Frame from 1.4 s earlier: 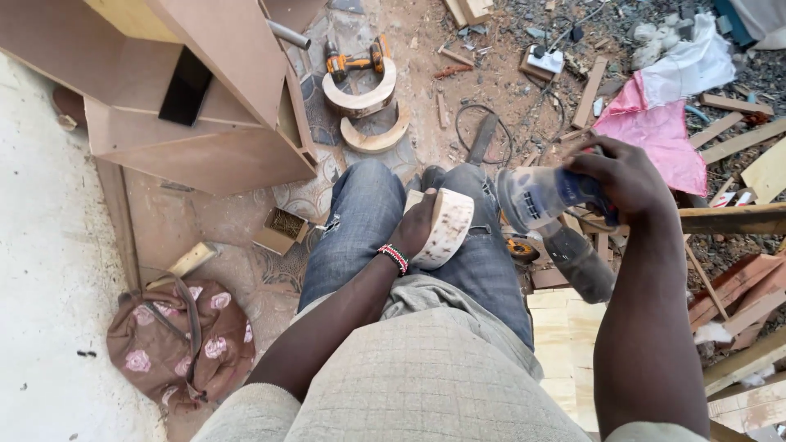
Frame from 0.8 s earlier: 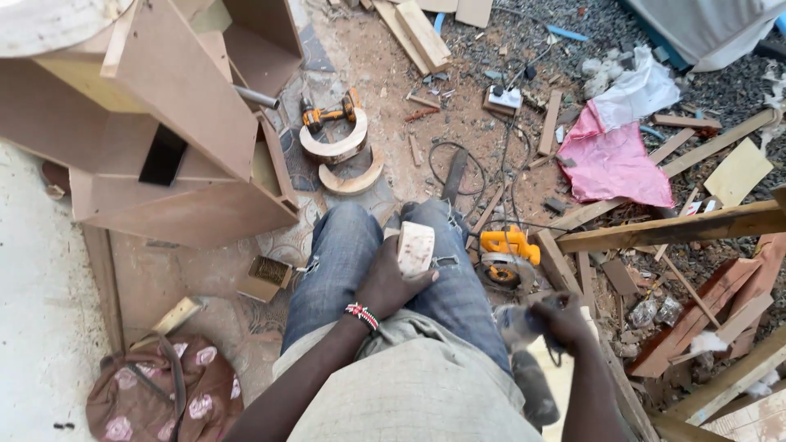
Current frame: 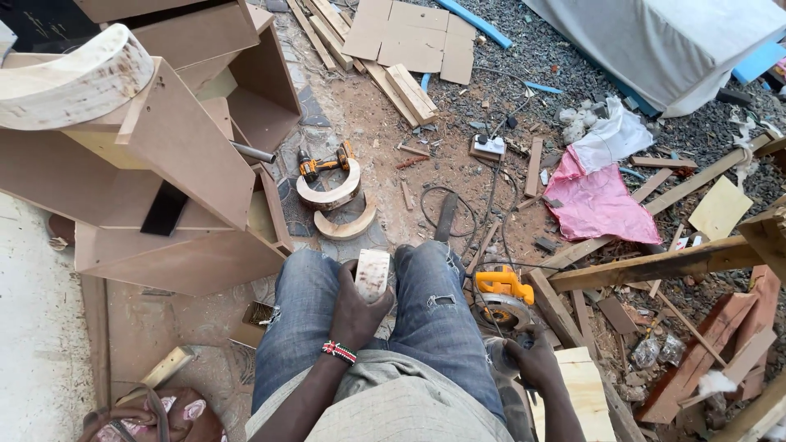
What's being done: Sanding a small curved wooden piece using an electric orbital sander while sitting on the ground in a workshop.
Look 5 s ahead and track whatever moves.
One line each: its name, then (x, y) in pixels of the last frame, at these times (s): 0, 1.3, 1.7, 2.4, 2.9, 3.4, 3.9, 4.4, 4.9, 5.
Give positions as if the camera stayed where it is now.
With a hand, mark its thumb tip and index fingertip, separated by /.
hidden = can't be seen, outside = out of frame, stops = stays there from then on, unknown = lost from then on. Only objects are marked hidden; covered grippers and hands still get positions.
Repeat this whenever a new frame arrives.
curved wooden piece: (372, 275) (385, 269) (384, 277) (408, 283) (422, 279) (418, 328) (410, 317) (420, 359) (459, 296) (475, 299)
blue and grey orbital sander: (501, 359) hidden hidden (582, 287) (589, 327) (608, 374) (604, 372) (611, 350) (619, 354) (630, 358)
left hand: (387, 293)/(358, 262) (416, 319)/(408, 303) (416, 356)/(419, 316) (416, 315)/(404, 287) (461, 306)/(432, 279) (433, 265)/(428, 268) (417, 251)/(398, 235) (365, 350)/(401, 309) (452, 309)/(464, 269) (476, 323)/(483, 282)

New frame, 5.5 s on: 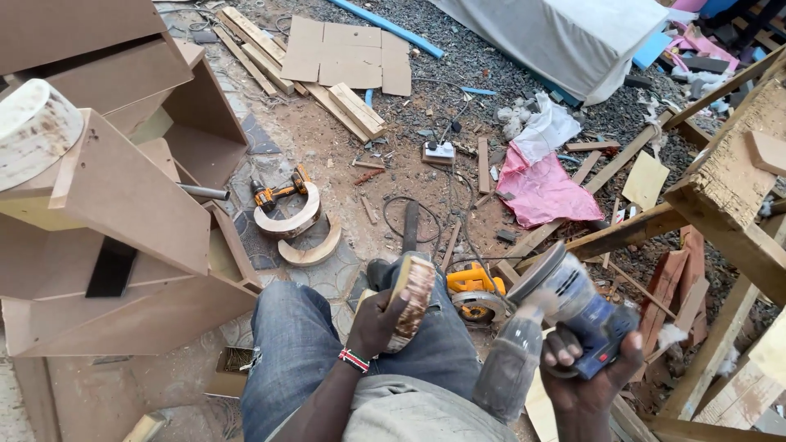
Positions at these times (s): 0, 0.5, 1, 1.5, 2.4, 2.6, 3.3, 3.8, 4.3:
curved wooden piece: (411, 301) (363, 293) (300, 277) (263, 281) (283, 337) (277, 337) (282, 332) (269, 341) (274, 341)
blue and grey orbital sander: (571, 307) (470, 263) (470, 283) (425, 266) (417, 302) (416, 300) (386, 291) (370, 252) (318, 287)
left hand: (405, 297)/(406, 311) (349, 279)/(358, 297) (265, 274)/(297, 265) (284, 309)/(263, 276) (271, 375)/(257, 329) (268, 369)/(243, 339) (280, 356)/(255, 331) (289, 355)/(227, 348) (295, 352)/(251, 337)
right hand: (638, 334)/(576, 296) (492, 270)/(516, 253) (480, 283)/(508, 242) (458, 262)/(483, 243) (441, 306)/(459, 285) (437, 306)/(456, 283) (417, 283)/(423, 263) (380, 227)/(387, 217) (318, 269)/(321, 241)

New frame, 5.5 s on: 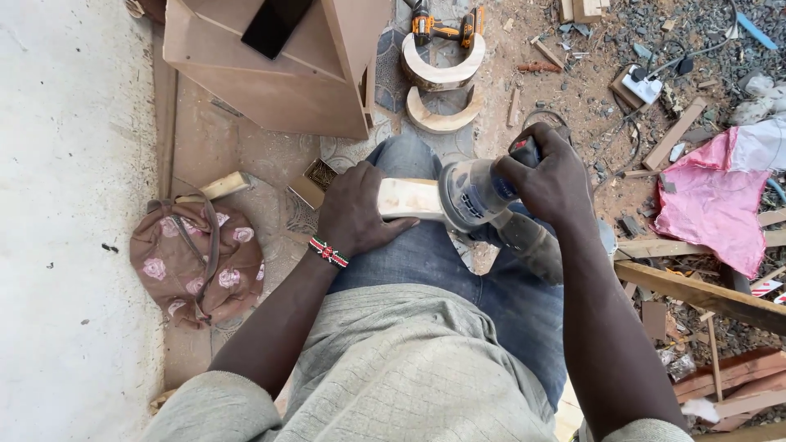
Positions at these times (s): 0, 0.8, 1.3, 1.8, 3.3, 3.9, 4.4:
curved wooden piece: (408, 199) (403, 197) (395, 195) (400, 195) (396, 194) (391, 199) (385, 203)
blue and grey orbital sander: (483, 192) (463, 185) (437, 186) (453, 183) (452, 180) (459, 187) (428, 185)
left hand: (413, 219)/(382, 178) (414, 219)/(382, 179) (414, 218)/(384, 178) (413, 218)/(384, 177) (396, 222)/(378, 174) (389, 224)/(364, 187) (383, 228)/(367, 190)
right hand: (501, 166)/(513, 149) (477, 159)/(497, 143) (446, 160)/(470, 135) (469, 156)/(493, 141) (468, 151)/(492, 130) (470, 158)/(494, 134) (427, 154)/(441, 123)

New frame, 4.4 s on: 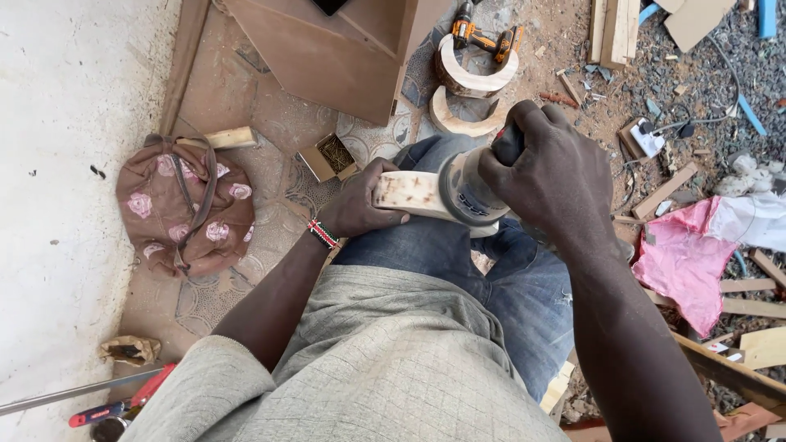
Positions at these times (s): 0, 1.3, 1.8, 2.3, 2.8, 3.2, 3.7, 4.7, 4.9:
curved wooden piece: (418, 195) (411, 204) (409, 205) (405, 205) (442, 210) stops
blue and grey orbital sander: (479, 185) (441, 187) (434, 189) (429, 189) (427, 171) (417, 165) (404, 176) stops
right hand: (490, 155)/(511, 130) (442, 161)/(447, 130) (434, 160)/(439, 124) (428, 161)/(430, 132) (425, 127)/(431, 91) (415, 123)/(419, 93) (400, 131)/(402, 94) (393, 125)/(394, 80) (396, 124)/(393, 85)

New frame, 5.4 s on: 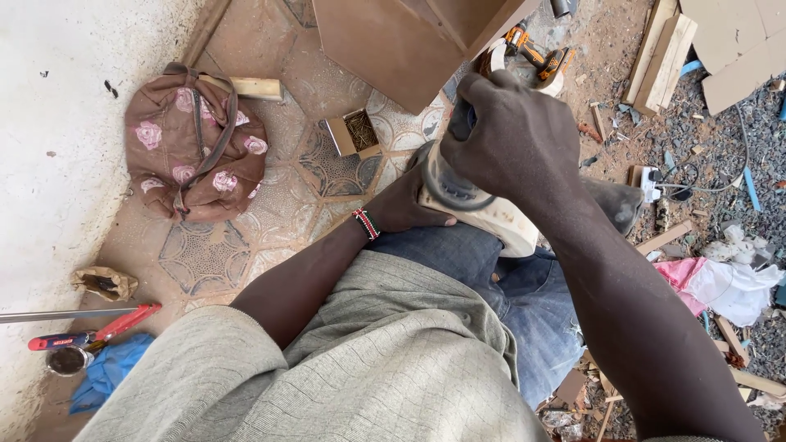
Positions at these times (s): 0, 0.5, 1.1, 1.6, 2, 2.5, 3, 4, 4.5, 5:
curved wooden piece: (479, 217) (478, 214) (476, 215) (475, 206) (471, 206) (459, 196) (458, 198) (454, 212) (450, 199) (453, 194)
blue and grey orbital sander: (454, 174) (467, 167) (473, 169) (491, 163) (494, 166) (537, 189) (543, 212) (482, 180) (512, 195) (541, 213)
left hand: (449, 225)/(450, 166) (447, 224)/(449, 169) (443, 224)/(447, 173) (442, 219)/(443, 175) (437, 219)/(437, 175) (424, 213)/(429, 166) (432, 214)/(430, 173) (424, 219)/(429, 174) (418, 215)/(428, 169) (415, 209)/(425, 169)
right hand: (458, 126)/(466, 87) (473, 121)/(489, 84) (485, 131)/(506, 86) (501, 124)/(522, 93) (505, 129)/(530, 96) (570, 160)/(593, 144) (579, 190)/(598, 183) (494, 138)/(521, 107) (536, 155)/(560, 134) (584, 191)/(602, 188)

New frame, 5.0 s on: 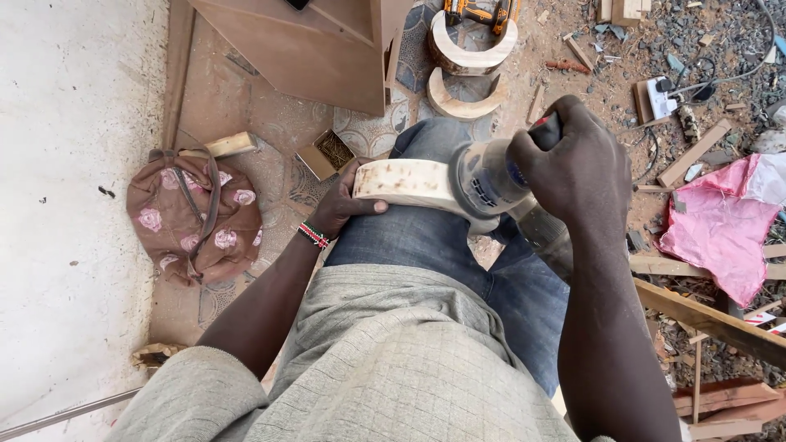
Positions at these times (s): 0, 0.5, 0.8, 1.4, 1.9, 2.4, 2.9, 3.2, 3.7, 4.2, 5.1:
curved wooden piece: (415, 183) (413, 187) (418, 194) (413, 193) (417, 193) (416, 194) (414, 193) (417, 190) (418, 186) (425, 188) (437, 188)
blue and grey orbital sander: (494, 177) (472, 169) (448, 160) (454, 166) (442, 159) (440, 158) (446, 166) (469, 160) (528, 197) (557, 195) (539, 197)
left hand: (381, 210)/(381, 168) (384, 212)/(380, 168) (384, 217)/(381, 173) (382, 217)/(379, 172) (382, 216)/(379, 171) (380, 217)/(376, 172) (379, 217)/(377, 172) (378, 215)/(377, 171) (369, 203)/(370, 162) (383, 206)/(390, 135) (419, 210)/(423, 156)
right hand: (527, 141)/(547, 132) (498, 128)/(524, 113) (463, 108)/(492, 84) (474, 124)/(499, 101) (457, 116)/(483, 86) (452, 117)/(476, 91) (460, 126)/(486, 102) (485, 121)/(510, 102) (550, 175)/(569, 162) (589, 176)/(610, 172) (564, 171)/(584, 160)

